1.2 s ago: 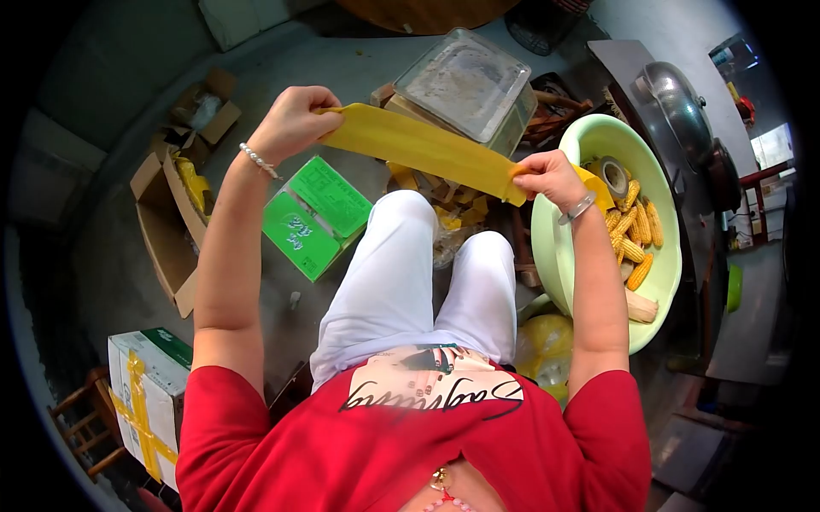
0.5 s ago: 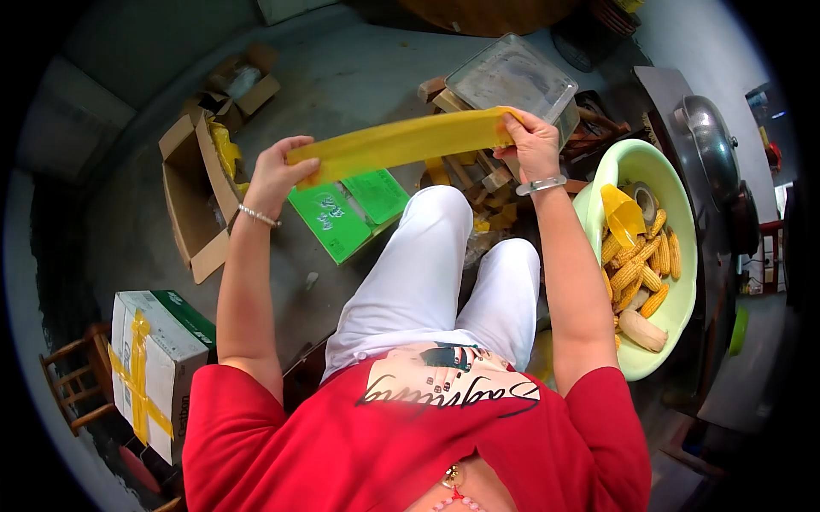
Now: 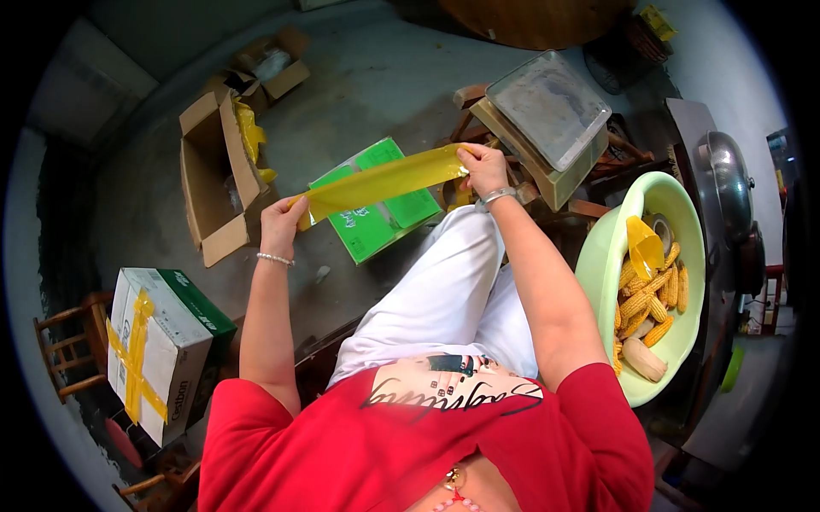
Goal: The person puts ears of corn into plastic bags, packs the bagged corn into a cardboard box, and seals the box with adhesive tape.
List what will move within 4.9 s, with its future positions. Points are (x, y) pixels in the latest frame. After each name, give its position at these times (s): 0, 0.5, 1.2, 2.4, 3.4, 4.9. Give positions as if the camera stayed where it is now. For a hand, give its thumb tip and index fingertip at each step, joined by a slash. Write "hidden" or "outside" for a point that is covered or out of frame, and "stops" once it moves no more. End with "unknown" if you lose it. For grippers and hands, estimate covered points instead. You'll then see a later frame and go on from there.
strip of yellow adhesive tape: (382, 182) (373, 179) (380, 188) (378, 200) stops
left hand: (305, 198)/(308, 199) (306, 141)/(304, 144) (345, 131)/(340, 128) (353, 143)/(351, 139) (352, 145)/(350, 142) (356, 156)/(356, 156)
right hand: (458, 150)/(455, 147) (436, 210)/(437, 208) (421, 242)/(424, 242) (411, 255)/(415, 259) (410, 261)/(414, 263) (410, 241)/(413, 247)

